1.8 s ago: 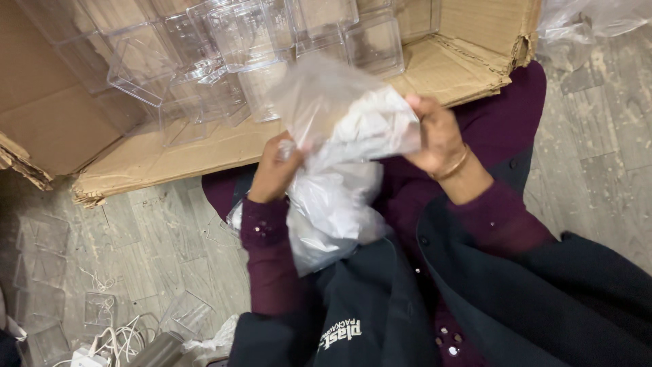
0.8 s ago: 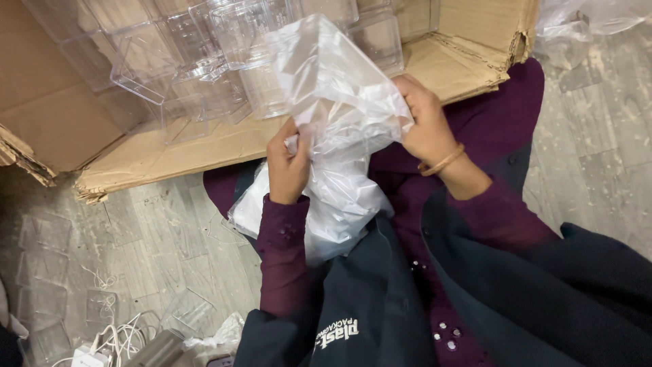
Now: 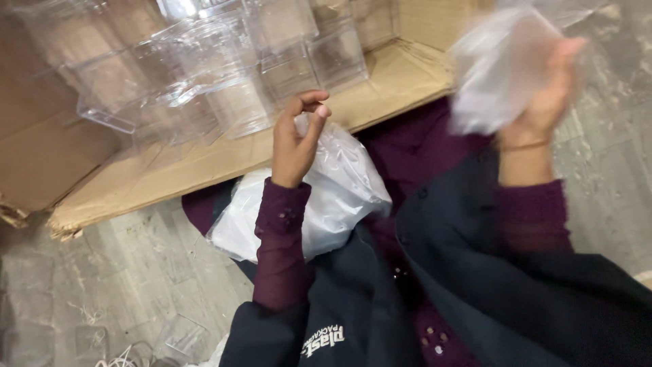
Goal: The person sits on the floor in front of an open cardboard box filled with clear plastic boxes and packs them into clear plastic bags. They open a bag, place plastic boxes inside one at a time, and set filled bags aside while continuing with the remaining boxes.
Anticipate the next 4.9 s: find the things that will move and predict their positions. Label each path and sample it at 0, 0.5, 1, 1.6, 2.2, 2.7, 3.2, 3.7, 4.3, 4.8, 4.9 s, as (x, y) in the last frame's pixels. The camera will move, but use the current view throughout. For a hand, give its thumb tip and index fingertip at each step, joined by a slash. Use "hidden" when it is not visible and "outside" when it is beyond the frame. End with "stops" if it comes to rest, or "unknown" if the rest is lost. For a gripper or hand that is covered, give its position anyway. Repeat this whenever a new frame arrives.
clear plastic bag: (501, 69) (516, 13) hidden hidden hidden hidden hidden hidden hidden hidden hidden
clear plastic bag: hidden hidden hidden (333, 177) (286, 183) (277, 170) (288, 164) (321, 184) (548, 31) (509, 22) (509, 22)
bunch of clear plastic bags: (341, 178) (349, 176) (346, 173) (332, 208) (296, 213) (300, 224) (311, 218) (324, 234) (339, 183) (339, 198) (337, 202)
clear plastic box: (214, 49) (214, 49) (214, 49) (214, 49) (214, 49) (214, 49) (218, 72) (321, 199) (557, 29) hidden hidden
left hand: (325, 106)/(325, 97) (332, 133)/(328, 110) (324, 123)/(328, 111) (295, 129)/(301, 131) (247, 127)/(245, 115) (225, 121)/(226, 131) (227, 123)/(225, 119) (268, 138)/(274, 137) (300, 103)/(310, 101) (315, 105)/(327, 98) (317, 111)/(326, 100)
right hand: (561, 62)/(523, 50) (555, 5)/(541, 13) (411, 69)/(409, 49) (330, 117)/(326, 126) (270, 124)/(269, 121) (288, 77)/(289, 85) (293, 89)/(282, 83) (327, 120)/(317, 125) (605, 37)/(584, 28) (427, 62)/(421, 44) (360, 112)/(351, 92)

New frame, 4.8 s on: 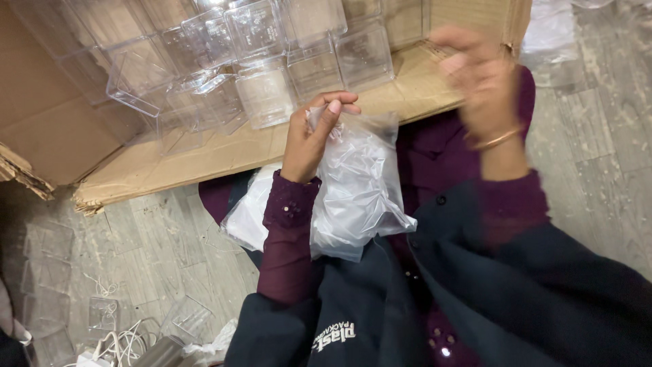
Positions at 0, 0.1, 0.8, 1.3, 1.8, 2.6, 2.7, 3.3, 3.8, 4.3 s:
clear plastic bag: (362, 178) (359, 183) (325, 183) (308, 148) (364, 168) (557, 41) (551, 31) (565, 35) stops
clear plastic bag: hidden hidden hidden hidden hidden hidden hidden (365, 174) (355, 158) (363, 95)
bunch of clear plastic bags: (354, 199) (352, 203) (343, 213) (313, 204) (345, 213) (360, 178) (360, 181) (352, 205) (332, 207) (344, 174)
clear plastic box: (265, 94) (265, 94) (265, 94) (273, 85) (368, 178) (557, 46) (551, 29) (562, 35) hidden hidden
left hand: (339, 104)/(352, 98) (341, 110)/(350, 99) (280, 117)/(287, 125) (248, 96)/(244, 92) (319, 129)/(325, 126) (346, 96)/(356, 84) (346, 96)/(357, 85) (353, 111)/(356, 111) (325, 92)/(330, 106) (338, 62)/(334, 45)
right hand: (457, 67)/(453, 48) (383, 114)/(376, 93) (371, 80)/(369, 111) (311, 71)/(294, 63) (388, 110)/(383, 105) (628, 39)/(612, 36) (599, 30)/(616, 18) (381, 109)/(382, 105) (425, 73)/(419, 91) (397, 47)/(377, 34)

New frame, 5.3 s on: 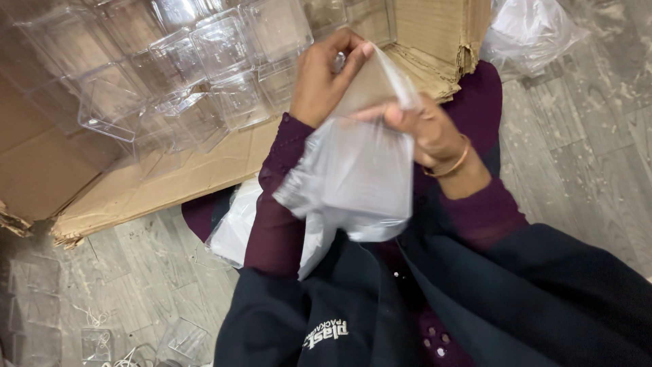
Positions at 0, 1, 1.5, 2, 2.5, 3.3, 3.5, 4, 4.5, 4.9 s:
clear plastic bag: (367, 158) (531, 26) (531, 26) (531, 26) (531, 26) (531, 26) (531, 26) (531, 26) hidden hidden
clear plastic bag: hidden (344, 147) (351, 148) (330, 151) (295, 61) (306, 92) (304, 85) (423, 103) (526, 21) (529, 28)
bunch of clear plastic bags: (311, 199) (332, 184) (341, 185) (327, 192) (306, 151) (317, 174) (314, 162) (332, 170) (338, 170) (330, 191)
clear plastic box: (367, 178) (525, 14) (525, 14) (525, 14) (525, 14) (525, 14) (525, 14) (525, 14) hidden hidden
clear plastic box: hidden hidden hidden hidden hidden (301, 77) (305, 95) (428, 113) (523, 16) (520, 18)
left hand: (363, 46)/(358, 49) (309, 78)/(314, 69) (314, 91)/(313, 84) (281, 85)/(297, 96) (252, 31)/(247, 8) (270, 53)/(270, 54) (261, 46)/(264, 52) (319, 67)/(324, 73) (299, 67)/(319, 76) (300, 68)/(320, 74)
right hand: (421, 113)/(385, 112) (333, 89)/(333, 79) (355, 78)/(350, 70) (350, 64)/(351, 84) outside (322, 30)/(316, 27) (327, 26)/(314, 33) (484, 71)/(459, 64) (509, 30)/(525, 1) (343, 97)/(346, 84)

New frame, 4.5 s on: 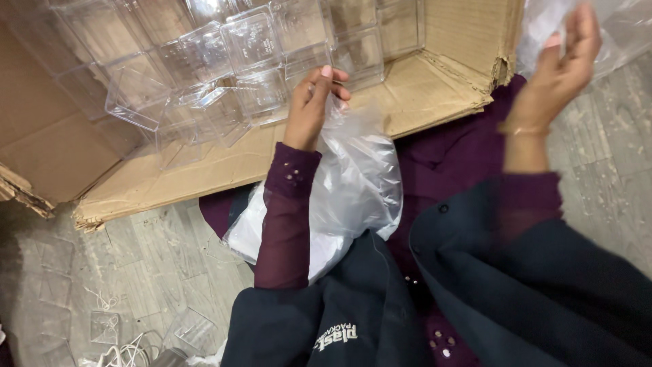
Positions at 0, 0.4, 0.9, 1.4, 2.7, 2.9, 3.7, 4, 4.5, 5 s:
clear plastic bag: hidden (361, 153) (356, 158) (356, 160) (335, 117) (342, 112) (380, 136) (365, 150) (576, 43) (572, 42)
bunch of clear plastic bags: (357, 173) (348, 194) (352, 198) (348, 199) (333, 182) (327, 178) (353, 190) (346, 195) (378, 165) (380, 182)
clear plastic box: hidden hidden hidden hidden (336, 82) (345, 97) (387, 141) (372, 171) (582, 43) hidden
left hand: (326, 68)/(345, 78) (328, 70)/(346, 76) (336, 88)/(340, 87) (330, 100)/(333, 91) (291, 58)/(296, 52) (300, 63)/(304, 56) (355, 55)/(359, 54) (353, 57)/(357, 64) (369, 78)/(375, 75) (373, 76)/(388, 79)
right hand: (541, 44)/(560, 16) (369, 101)/(372, 88) (387, 89)/(383, 85) (367, 99)/(364, 99) (361, 35)/(348, 24) (372, 51)/(337, 42) (417, 81)/(385, 87) (391, 110)/(362, 115) (649, 22)/(617, 3) (460, 75)/(459, 41)

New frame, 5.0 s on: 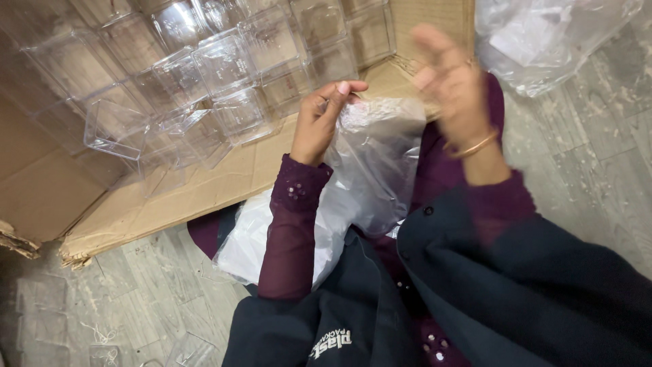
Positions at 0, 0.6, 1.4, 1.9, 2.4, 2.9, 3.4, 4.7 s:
clear plastic bag: (377, 158) (356, 159) (284, 101) (289, 121) (279, 114) (506, 59) (542, 45) hidden
bunch of clear plastic bags: (365, 189) (352, 194) (291, 186) (301, 204) (308, 199) (329, 186) (318, 202) (320, 188)
clear plastic box: hidden hidden (240, 58) (255, 93) (289, 120) (498, 75) hidden hidden
left hand: (346, 86)/(362, 87) (329, 101)/(337, 99) (211, 73)/(207, 70) (212, 91)/(223, 88) (229, 73)/(243, 94) (317, 98)/(322, 105) (307, 123)/(312, 128) (287, 111)/(300, 115)
right hand: (430, 78)/(426, 45) (365, 93)/(353, 88) (265, 42)/(251, 32) (264, 63)/(259, 60) (274, 72)/(263, 89) (557, 44)/(544, 32) (556, 104)/(546, 111) unknown

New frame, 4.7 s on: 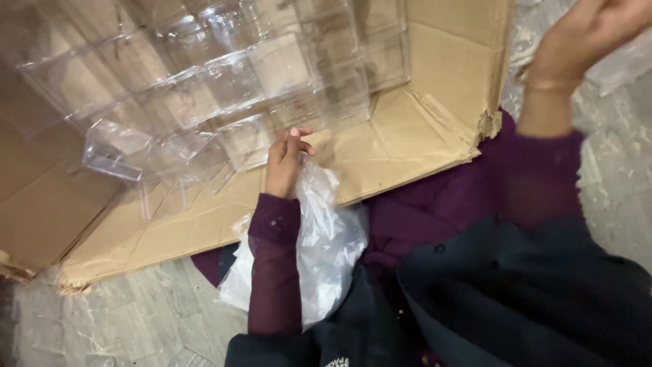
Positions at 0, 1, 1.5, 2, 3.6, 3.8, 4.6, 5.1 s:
clear plastic bag: hidden (312, 177) (283, 147) (284, 150) (574, 39) (595, 58) (595, 58) hidden
bunch of clear plastic bags: (324, 209) (321, 204) (293, 191) (287, 187) (330, 150) (330, 148) (310, 148) (253, 163)
left hand: (293, 129)/(307, 132) (299, 121)/(302, 115) (248, 110)/(247, 119) (254, 107)/(253, 99) (302, 107)/(297, 84) (301, 100)/(298, 84) (283, 115)/(285, 113) (195, 146)/(187, 143)

